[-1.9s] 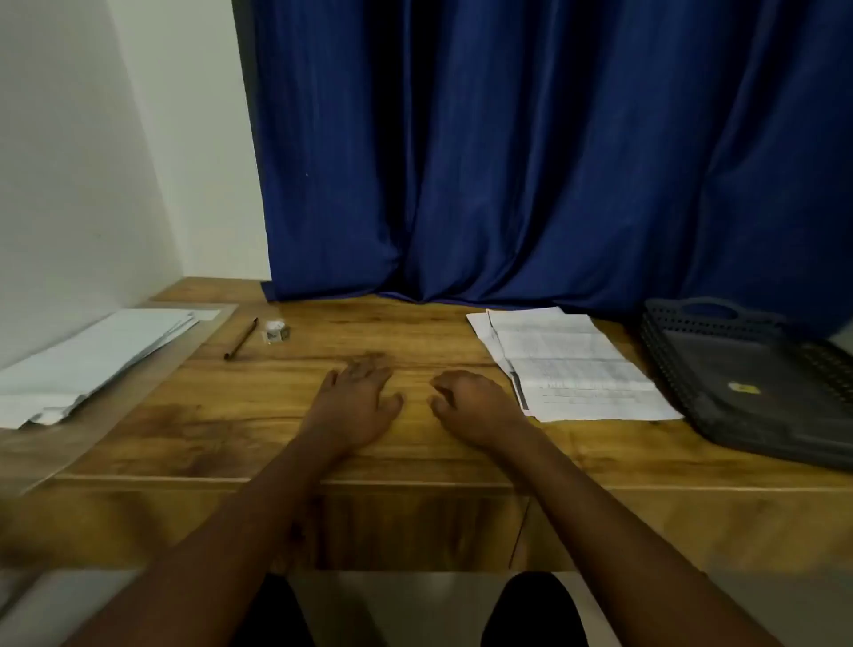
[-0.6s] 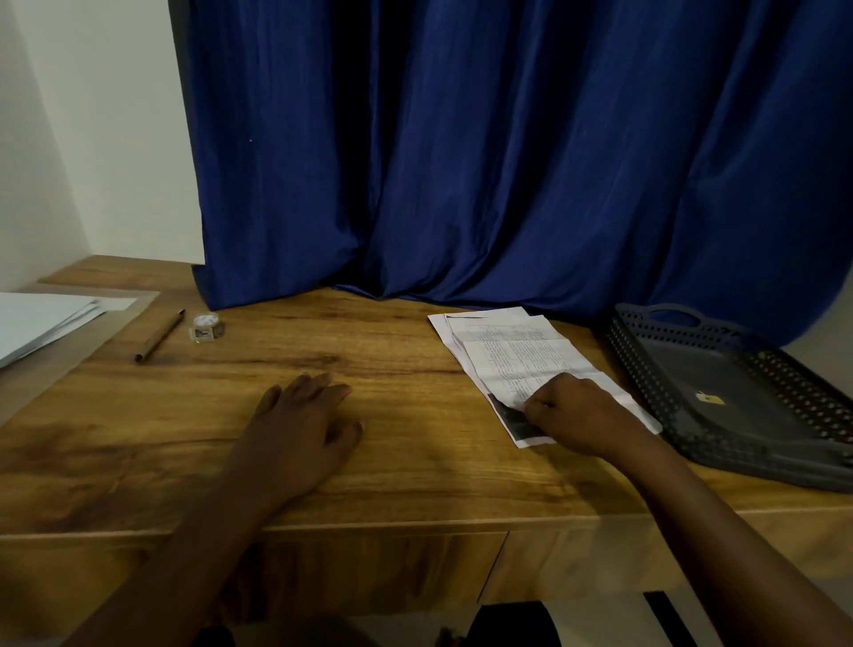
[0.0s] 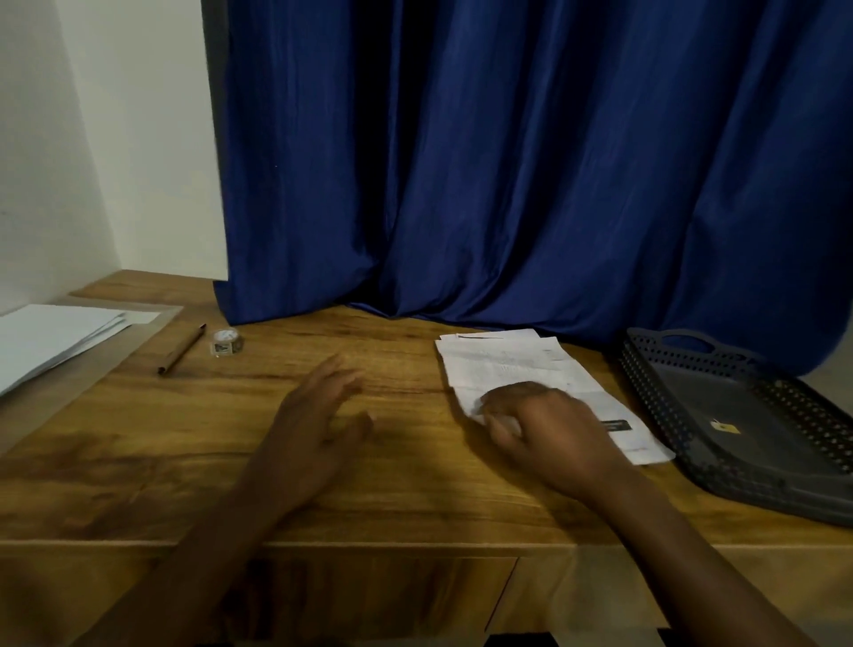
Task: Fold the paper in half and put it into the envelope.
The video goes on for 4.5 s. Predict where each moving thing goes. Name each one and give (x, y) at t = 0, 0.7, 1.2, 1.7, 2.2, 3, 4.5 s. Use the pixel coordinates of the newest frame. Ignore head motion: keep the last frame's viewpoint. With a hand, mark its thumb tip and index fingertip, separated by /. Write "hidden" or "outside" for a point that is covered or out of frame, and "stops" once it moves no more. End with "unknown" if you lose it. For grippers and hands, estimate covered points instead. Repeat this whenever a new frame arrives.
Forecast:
printed sheet of paper: (522, 378) (278, 437) (348, 432) (333, 434) (339, 430) (310, 440) (357, 411)
left hand: (375, 413)/(369, 369) (291, 453)/(291, 403) (358, 441)/(347, 393) (312, 430)/(293, 385) (360, 429)/(351, 385) (268, 459)/(246, 421) (283, 344)/(264, 319)
right hand: (487, 415)/(479, 421) (403, 470)/(382, 464) (316, 387)/(315, 363) (354, 398)/(364, 367) (362, 398)/(369, 367) (309, 510)/(311, 411) (421, 334)/(430, 333)

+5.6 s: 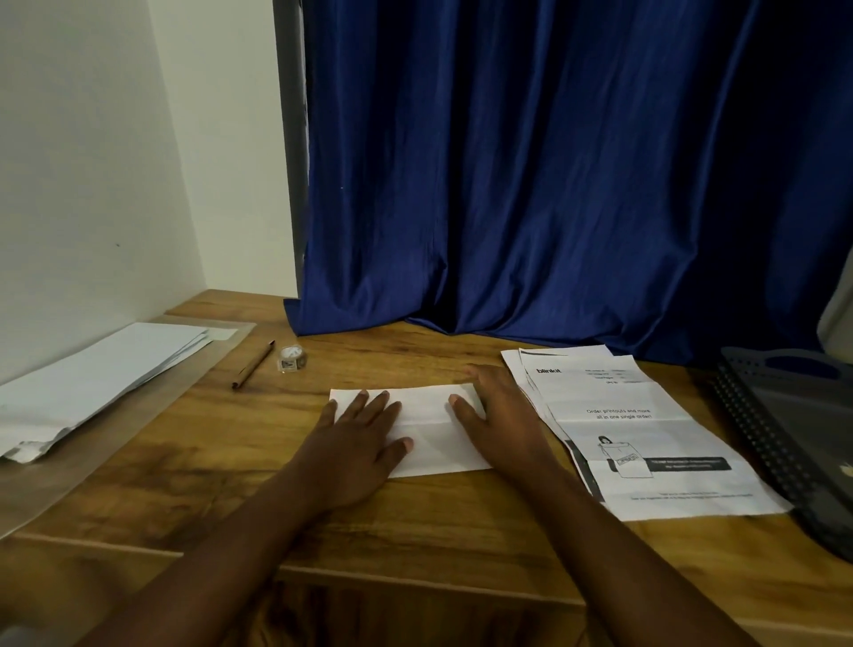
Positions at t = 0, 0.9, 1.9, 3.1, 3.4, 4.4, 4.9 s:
printed sheet of paper: (416, 430) (407, 431) (437, 513) (433, 516) (434, 518) (556, 393) (451, 468)
left hand: (407, 440)/(400, 396) (387, 434)/(362, 391) (348, 491)/(351, 430) (415, 542)/(416, 467) (382, 538)/(375, 458) (378, 525)/(374, 466) (383, 534)/(381, 471)
right hand: (453, 394)/(467, 365) (427, 432)/(447, 387) (515, 518)/(519, 446) (408, 571)/(442, 470) (463, 581)/(493, 469) (557, 408)/(541, 406) (449, 444)/(454, 432)

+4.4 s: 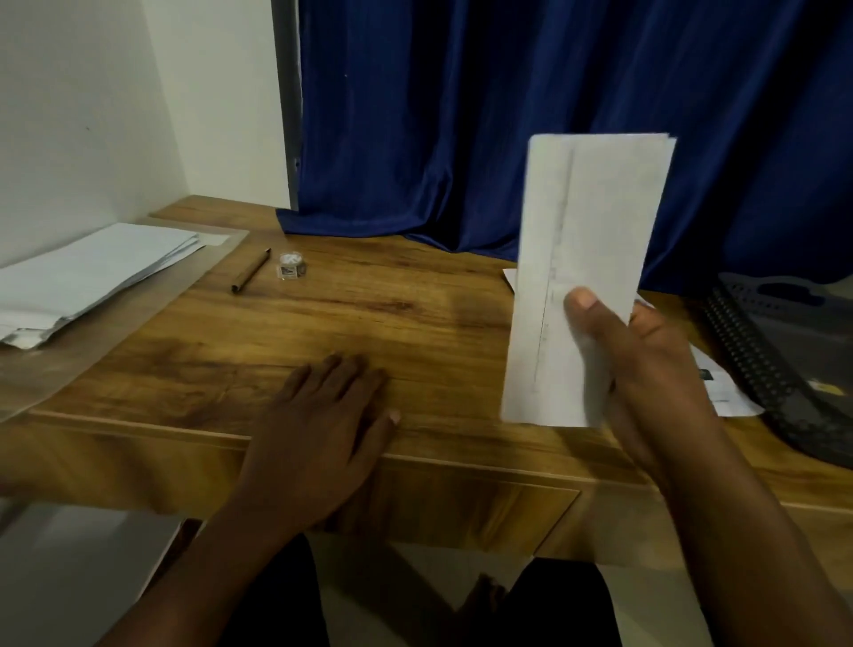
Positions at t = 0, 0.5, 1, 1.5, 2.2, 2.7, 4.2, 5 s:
printed sheet of paper: (581, 277) (457, 368) (458, 373) (456, 375) (463, 381) (506, 418) (508, 443) (502, 418)
white envelope: (80, 273) (80, 273) (80, 273) (96, 257) outside (360, 350) (382, 353) (366, 354)
left hand: (391, 409)/(383, 362) (394, 418)/(390, 366) (177, 267)/(153, 234) (111, 283)/(72, 281) outside (390, 395)/(372, 364) (463, 440)/(469, 310) (460, 419)/(454, 306)
right hand: (580, 292)/(564, 290) (456, 344)/(461, 336) (450, 352)/(464, 348) (447, 354)/(455, 348) (451, 355)/(493, 297) (501, 335)/(473, 362) (481, 369)/(479, 386) (486, 350)/(475, 371)

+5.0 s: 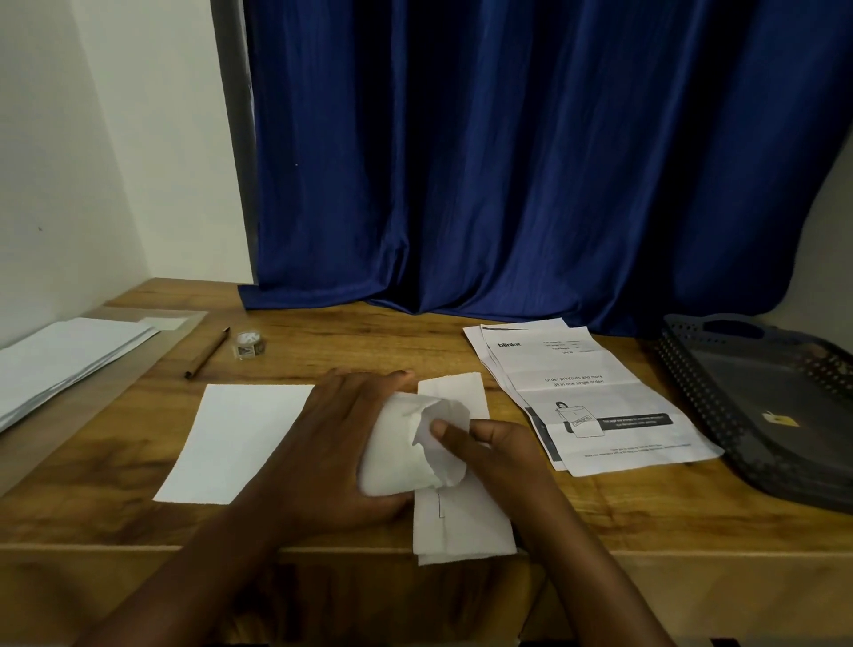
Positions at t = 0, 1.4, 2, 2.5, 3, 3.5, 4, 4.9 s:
printed sheet of paper: (461, 494) (502, 432) (468, 407) (421, 416) hidden hidden hidden hidden
white envelope: (313, 443) (289, 438) (280, 440) (287, 439) (291, 440) (295, 451) (299, 457) (289, 458)
left hand: (419, 499)/(405, 380) (414, 483)/(400, 370) (411, 476)/(389, 367) (407, 481)/(390, 367) (409, 483)/(395, 368) (420, 470)/(399, 373) (402, 460)/(406, 404) (403, 462)/(415, 408)
right hand: (438, 423)/(432, 444) (445, 419)/(466, 383) (511, 397)/(518, 398) (420, 429)/(404, 436) (428, 423)/(396, 428) (467, 395)/(455, 395) (445, 447)/(436, 408) (407, 523)/(412, 450)

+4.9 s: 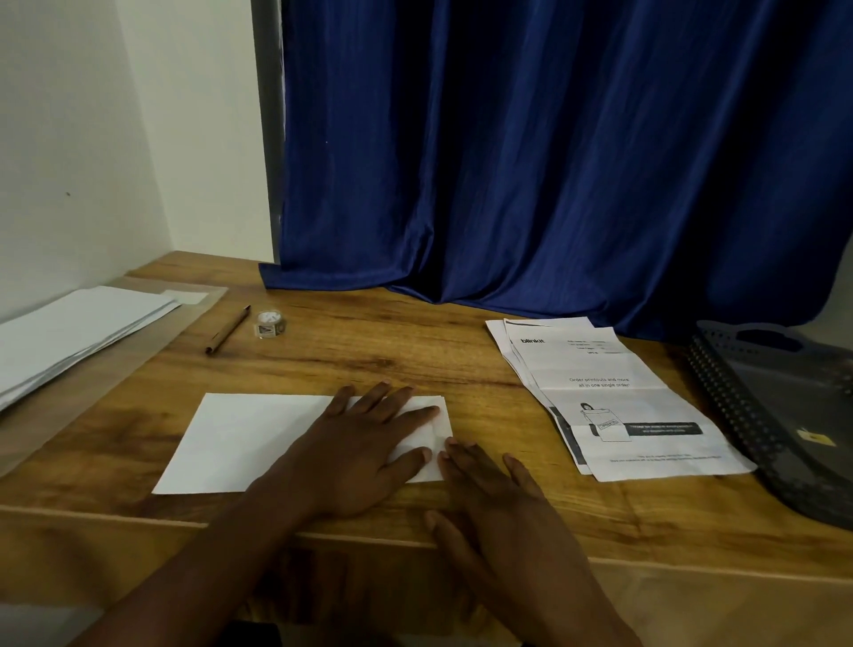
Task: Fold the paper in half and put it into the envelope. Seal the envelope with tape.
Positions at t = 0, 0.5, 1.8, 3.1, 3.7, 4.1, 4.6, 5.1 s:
white envelope: (309, 442) (314, 447) (377, 459) stops
small roll of patterned tape: (271, 324) (271, 324) (271, 324) (268, 319) (358, 307) (447, 413) (463, 435) (465, 438)
left hand: (424, 453)/(437, 399) (421, 431)/(434, 391) (306, 422)/(272, 340) (265, 340)/(274, 282) (361, 318)/(363, 298) (448, 420)/(450, 395) (471, 466)/(471, 413) (450, 460)/(476, 411)
right hand: (427, 516)/(433, 442) (405, 540)/(428, 431) (488, 420)/(499, 400) (472, 452)/(476, 433) (470, 452)/(476, 431) (467, 455)/(482, 412) (462, 468)/(474, 411) (476, 466)/(484, 403)

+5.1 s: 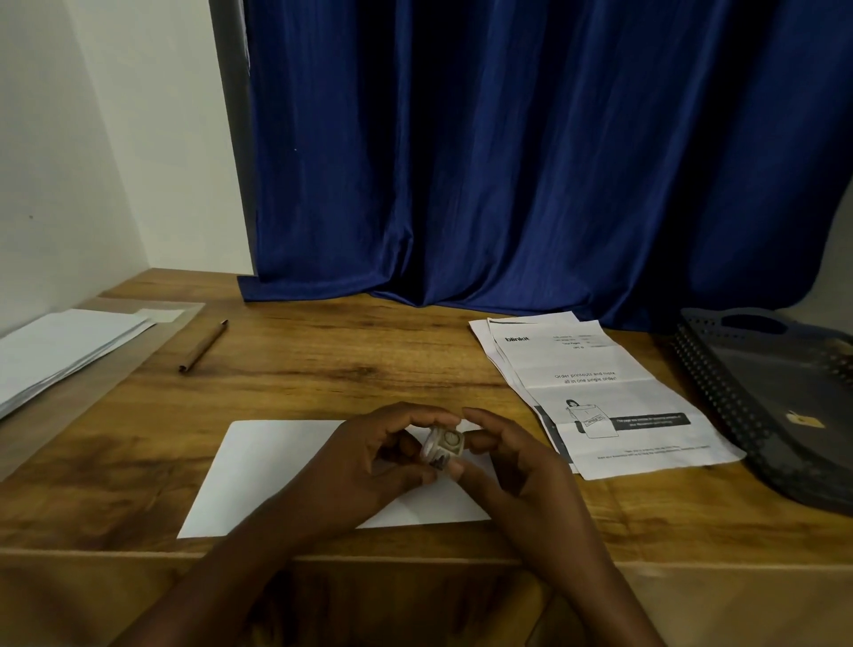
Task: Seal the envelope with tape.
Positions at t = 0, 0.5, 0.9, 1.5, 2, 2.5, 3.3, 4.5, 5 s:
small roll of patterned tape: (443, 447) (448, 450) (446, 453) (444, 457) (440, 449) (431, 435) (260, 363) (248, 367) (248, 367)
small piece of patterned tape: hidden hidden hidden hidden (466, 458) (485, 444) (492, 443) (442, 441) (441, 444)
left hand: (431, 470)/(455, 417) (446, 482)/(453, 412) (442, 478)/(456, 423) (451, 481)/(454, 430) (443, 467)/(447, 433) (435, 452)/(436, 419) (275, 379)/(266, 335) (443, 483)/(451, 431) (443, 483)/(454, 441)
right hand: (455, 475)/(464, 408) (454, 482)/(468, 417) (460, 465)/(458, 422) (473, 456)/(468, 450) (476, 458)/(471, 453) (503, 439)/(495, 438) (508, 441)/(499, 445) (447, 426)/(441, 430) (442, 428)/(442, 427)

